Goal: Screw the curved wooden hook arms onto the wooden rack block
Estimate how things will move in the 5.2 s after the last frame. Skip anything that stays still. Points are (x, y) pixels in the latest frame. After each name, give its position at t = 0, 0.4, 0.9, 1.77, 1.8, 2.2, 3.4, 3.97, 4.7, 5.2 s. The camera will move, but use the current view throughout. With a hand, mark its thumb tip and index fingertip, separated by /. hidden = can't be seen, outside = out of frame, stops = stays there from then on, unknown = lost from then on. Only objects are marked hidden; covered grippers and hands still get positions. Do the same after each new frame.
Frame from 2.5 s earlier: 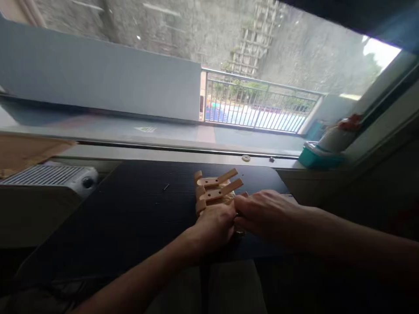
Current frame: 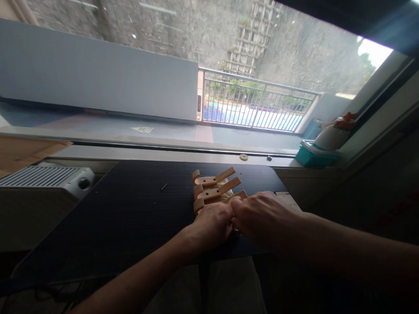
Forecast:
wooden rack block with curved hook arms: (215, 201) (215, 202) (218, 201) (215, 207) (215, 207) (215, 206) (208, 190) (208, 189) stops
small black screwdriver: hidden hidden (242, 212) (238, 211) (238, 211) (238, 209) (223, 182) (224, 179) (212, 184) (222, 182)
left hand: (233, 223)/(235, 221) (236, 223)/(234, 224) (232, 216)/(240, 203) (224, 258)/(236, 249) (223, 257)/(235, 247) (238, 263)/(235, 231) (218, 216)/(227, 205) (219, 213)/(227, 204) (208, 212)/(217, 207) (210, 220)/(221, 206)
right hand: (242, 221)/(243, 224) (240, 221)/(241, 228) (245, 208)/(246, 211) (243, 206)/(244, 210) (243, 206)/(244, 210) (239, 211)/(243, 214) (221, 181)/(223, 180) (222, 180)/(224, 180) (210, 184)/(212, 183) (221, 181)/(221, 182)

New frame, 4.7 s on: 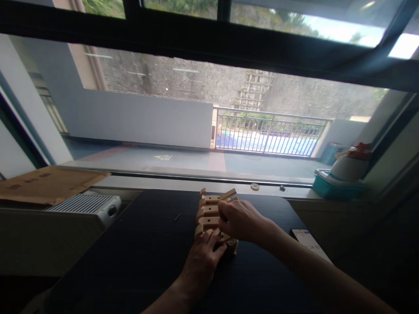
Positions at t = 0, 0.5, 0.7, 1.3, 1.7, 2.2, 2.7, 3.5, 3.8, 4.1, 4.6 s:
small black screwdriver: (223, 219) (232, 217) (231, 217) (232, 219) (228, 219) (228, 218) (228, 215) (223, 220) (225, 219) (222, 225) (225, 220)
left hand: (218, 249)/(227, 244) (220, 259)/(232, 243) (219, 265)/(230, 242) (219, 272)/(230, 244) (218, 267)/(228, 238) (225, 264)/(229, 236) stops
right hand: (221, 219)/(222, 217) (231, 217)/(231, 216) (229, 217)/(231, 217) (231, 219)/(234, 221) (227, 220)/(229, 220) (227, 221)/(230, 221) (226, 217)/(229, 217) (227, 219)/(226, 224) (222, 219)/(231, 219) (223, 220)/(223, 227) (230, 217)/(231, 222)

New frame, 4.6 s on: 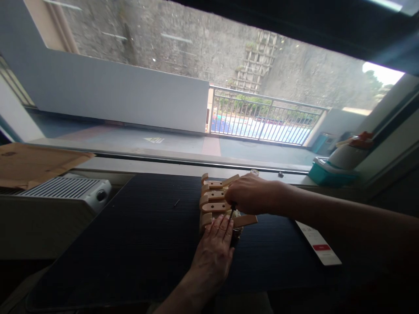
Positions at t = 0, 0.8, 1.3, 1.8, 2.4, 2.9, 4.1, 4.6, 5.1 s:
right hand: (239, 205)/(240, 210) (238, 205)/(237, 210) (241, 207)/(239, 218) (236, 210)/(238, 214) (242, 211)/(243, 215) (236, 211)/(236, 220) (239, 210)/(235, 220) (242, 208)/(236, 210) (238, 206)/(242, 208)

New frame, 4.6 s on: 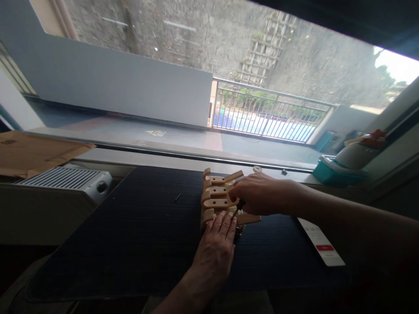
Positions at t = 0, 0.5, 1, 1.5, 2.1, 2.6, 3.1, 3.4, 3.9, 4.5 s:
wooden rack block with curved hook arms: (221, 207) (221, 207) (220, 206) (222, 207) (222, 207) (221, 199) (226, 197) (225, 196) (225, 198) (225, 199)
small black screwdriver: (240, 206) (242, 203) (240, 204) (239, 210) (237, 205) (237, 191) stops
left hand: (235, 242)/(237, 220) (233, 243)/(237, 220) (232, 242)/(237, 220) (225, 244)/(232, 226) (231, 248)/(232, 226) (230, 231)/(231, 214) (222, 197)/(226, 190) (226, 207)/(228, 202) (229, 208)/(226, 213) (229, 213)/(225, 212)
right hand: (247, 206)/(239, 207) (241, 203)/(246, 206) (239, 205)/(243, 207) (242, 208)/(242, 211) (239, 206)/(240, 205) (238, 194)/(239, 196) (239, 187)/(233, 180) (238, 186)/(230, 175) (238, 188)/(231, 182) (237, 187)/(230, 180)

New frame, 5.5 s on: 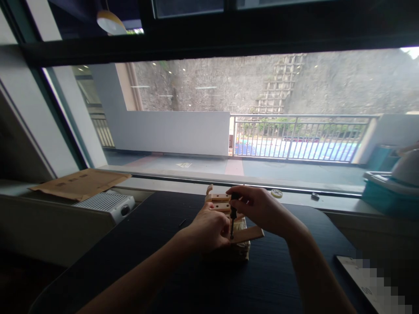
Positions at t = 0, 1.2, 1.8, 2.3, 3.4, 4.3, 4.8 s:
right hand: (233, 203)/(225, 197) (229, 201)/(226, 200) (230, 202)/(226, 199) (231, 204)/(226, 202) (231, 204)/(224, 200) (225, 200)/(225, 202) (224, 206)/(219, 201)

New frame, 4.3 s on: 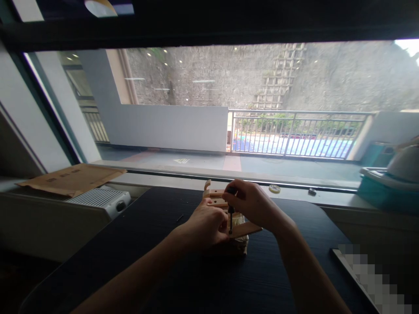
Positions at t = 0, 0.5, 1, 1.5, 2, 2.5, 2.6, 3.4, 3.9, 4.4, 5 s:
right hand: (223, 196)/(224, 198) (223, 202)/(218, 197) (228, 197)/(225, 198) (228, 199)/(224, 196) (227, 199)/(223, 194) (227, 200)/(227, 198) (228, 201)/(223, 193) (232, 200)/(222, 189) (230, 197)/(223, 188) (235, 197)/(232, 198) (221, 202)/(221, 199)

